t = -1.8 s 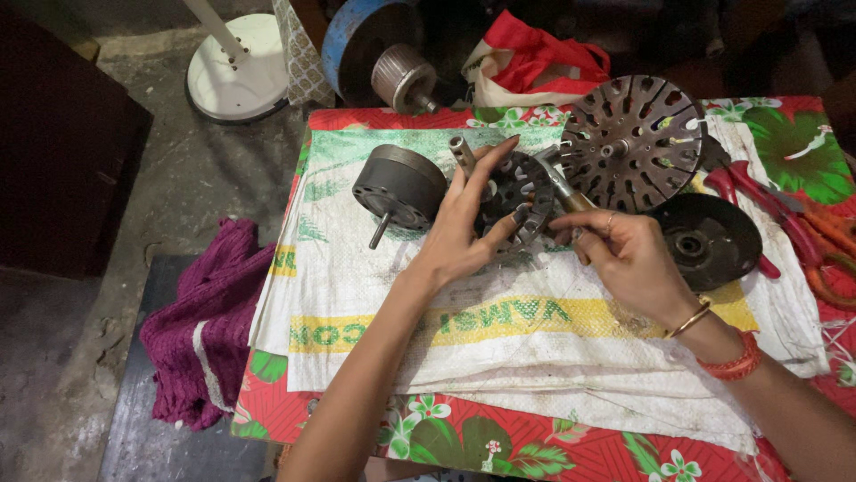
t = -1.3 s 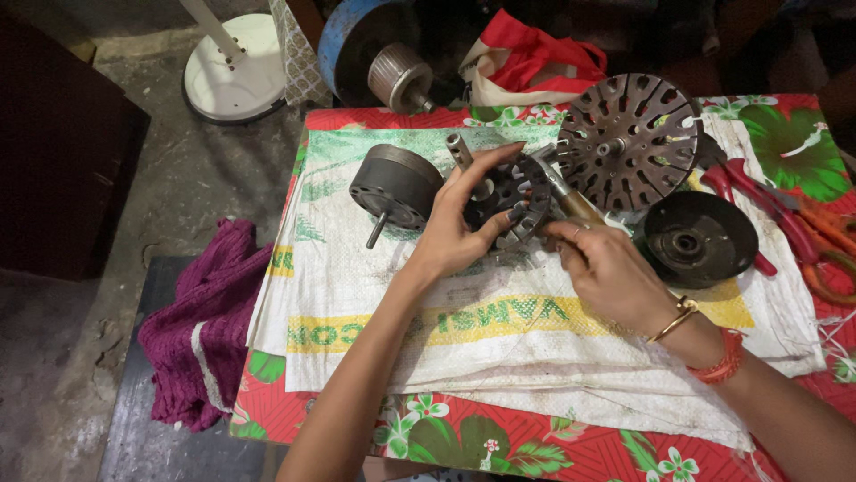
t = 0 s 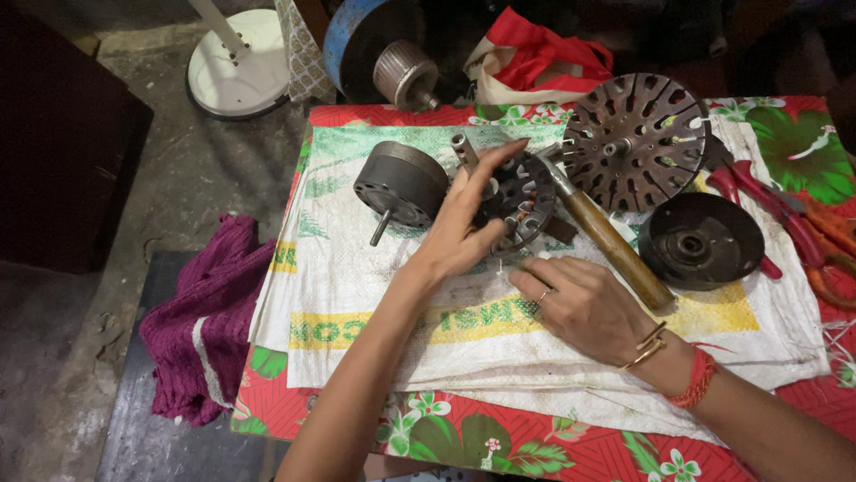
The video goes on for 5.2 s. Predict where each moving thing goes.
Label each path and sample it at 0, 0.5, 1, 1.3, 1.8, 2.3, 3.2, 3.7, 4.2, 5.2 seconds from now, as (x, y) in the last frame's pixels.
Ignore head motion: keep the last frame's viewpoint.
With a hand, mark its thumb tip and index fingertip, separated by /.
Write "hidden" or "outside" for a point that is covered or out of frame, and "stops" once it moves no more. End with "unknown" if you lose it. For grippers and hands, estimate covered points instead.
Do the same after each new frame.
left hand: (495, 228)/(518, 147) (504, 246)/(499, 143) (512, 261)/(503, 150) (537, 251)/(492, 142) (516, 217)/(496, 147) (510, 213)/(485, 146) (503, 210)/(491, 144) (511, 213)/(492, 144) (492, 235)/(490, 139) (529, 252)/(491, 142)
right hand: (543, 298)/(519, 274) (543, 276)/(536, 262) (544, 258)/(540, 233) (548, 256)/(550, 230) (561, 257)/(542, 240) (589, 266)/(572, 268) (570, 235)/(566, 219) (554, 260)/(546, 246) (536, 279)/(522, 259) (557, 273)/(529, 255)

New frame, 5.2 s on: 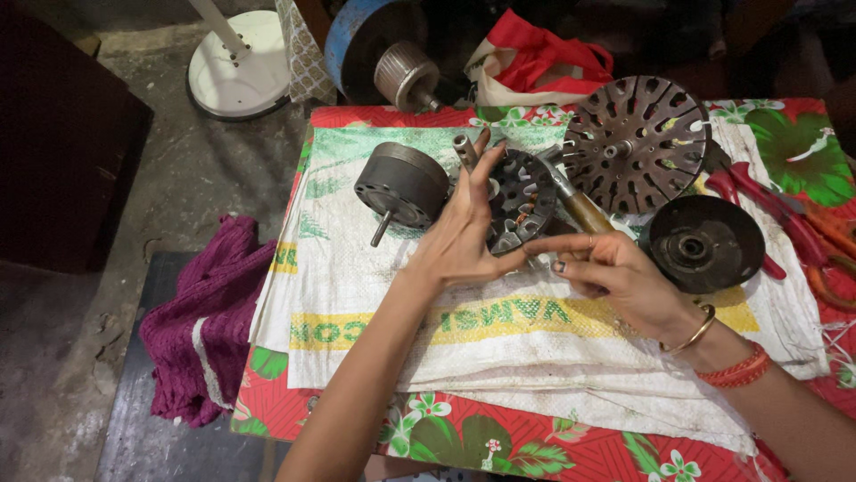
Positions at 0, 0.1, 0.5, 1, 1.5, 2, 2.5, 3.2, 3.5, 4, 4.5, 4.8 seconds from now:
left hand: (531, 252)/(495, 142) (531, 247)/(495, 143) (504, 209)/(487, 138) (506, 210)/(491, 137) (505, 219)/(492, 137) (491, 234)/(489, 134) (506, 251)/(487, 130) (524, 250)/(483, 128) (522, 240)/(486, 127) (504, 210)/(492, 127) (510, 213)/(494, 127) (508, 217)/(494, 126)
right hand: (559, 273)/(531, 255) (559, 272)/(533, 250) (571, 264)/(550, 259) (589, 236)/(574, 219) (566, 265)/(551, 249) (546, 290)/(522, 266) (559, 274)/(532, 256) (572, 269)/(532, 246) (581, 261)/(539, 231) (581, 244)/(561, 219) (584, 252)/(557, 224) (582, 251)/(558, 224)

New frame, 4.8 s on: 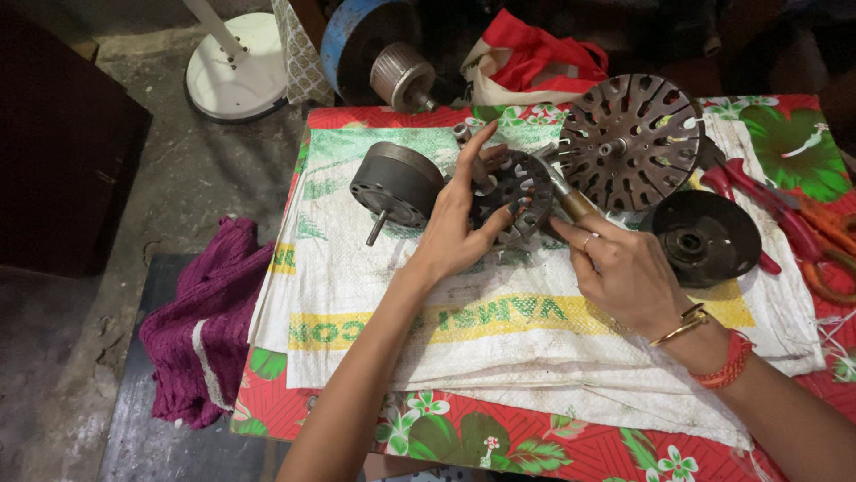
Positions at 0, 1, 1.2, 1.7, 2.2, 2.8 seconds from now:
left hand: (504, 214)/(488, 124) (472, 194)/(495, 127) (467, 194)/(493, 125) (469, 202)/(496, 128) (469, 209)/(496, 132) (480, 202)/(503, 134)
right hand: (578, 248)/(554, 221) (553, 264)/(540, 248) (549, 263)/(538, 245) (557, 265)/(530, 252) (572, 250)/(535, 249) (576, 249)/(535, 247)

